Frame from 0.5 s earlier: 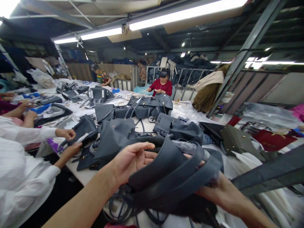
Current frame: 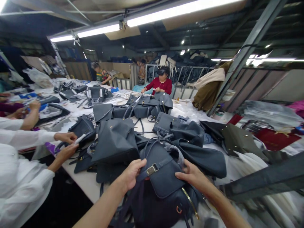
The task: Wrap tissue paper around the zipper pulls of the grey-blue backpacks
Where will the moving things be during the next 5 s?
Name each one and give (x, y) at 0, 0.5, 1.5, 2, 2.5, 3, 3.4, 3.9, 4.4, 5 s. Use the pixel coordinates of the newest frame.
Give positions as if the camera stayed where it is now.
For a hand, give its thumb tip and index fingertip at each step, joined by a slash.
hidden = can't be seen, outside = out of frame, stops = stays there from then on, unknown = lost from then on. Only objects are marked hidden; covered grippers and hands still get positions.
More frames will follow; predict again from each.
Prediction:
grey-blue backpack with gold clasp: (162, 189) (164, 184) (167, 189) (166, 191) (165, 193) (162, 188) (169, 187) (171, 182) (169, 184) (168, 184)
left hand: (148, 158)/(149, 163) (160, 169)/(159, 170) (165, 193)/(166, 196) (161, 190)/(164, 198) (141, 160)/(140, 168) (123, 180)/(130, 176) (164, 186)/(169, 187) (161, 189)/(162, 182) (157, 186)/(162, 188) (147, 171)/(150, 177)
right hand: (176, 172)/(173, 161) (174, 198)/(164, 192) (173, 190)/(175, 184) (172, 192)/(172, 187) (175, 195)/(175, 189) (198, 181)/(192, 175) (206, 169)/(192, 164) (174, 175)/(179, 172) (173, 185)/(172, 165) (173, 188)/(173, 166)

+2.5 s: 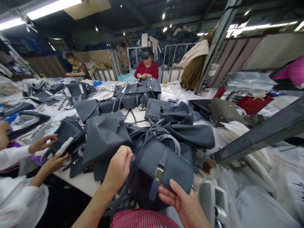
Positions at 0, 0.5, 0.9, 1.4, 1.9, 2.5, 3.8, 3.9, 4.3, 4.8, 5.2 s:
grey-blue backpack with gold clasp: (161, 176) (158, 173) (164, 169) (166, 164) (164, 166) (164, 167) (161, 169) stops
left hand: (130, 153)/(131, 161) (116, 176)/(123, 171) (159, 170)/(165, 170) (157, 173)/(158, 167) (153, 172)/(157, 173) (141, 161)/(144, 166) (153, 179)/(155, 183) (152, 179)/(155, 182) (152, 181)/(155, 185) (154, 177)/(152, 183) (156, 176)/(151, 181)
right hand: (168, 178)/(169, 171) (189, 159)/(183, 155) (196, 147)/(183, 144) (167, 158)/(172, 153) (166, 168)/(165, 149) (167, 171)/(166, 150) (165, 185)/(156, 163) stops

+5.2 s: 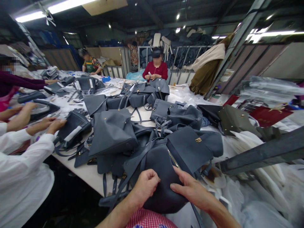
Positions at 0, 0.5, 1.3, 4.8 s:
grey-blue backpack with gold clasp: (167, 171) (167, 167) (169, 164) hidden
left hand: (162, 177)/(156, 181) (101, 164)/(103, 164) (191, 189)/(199, 196) unknown
right hand: (170, 187)/(163, 164) (204, 174)/(199, 166) (210, 205)/(205, 202) unknown

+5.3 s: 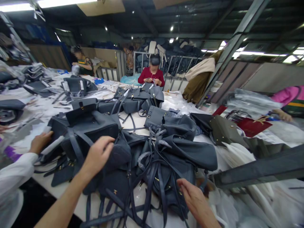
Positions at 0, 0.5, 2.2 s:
grey-blue backpack with buckle strap: (171, 182) (174, 187) (170, 208)
left hand: (113, 144)/(115, 143) (159, 192)/(156, 175) (135, 175)/(135, 176)
right hand: (181, 186)/(175, 186) (157, 206)/(152, 211) unknown

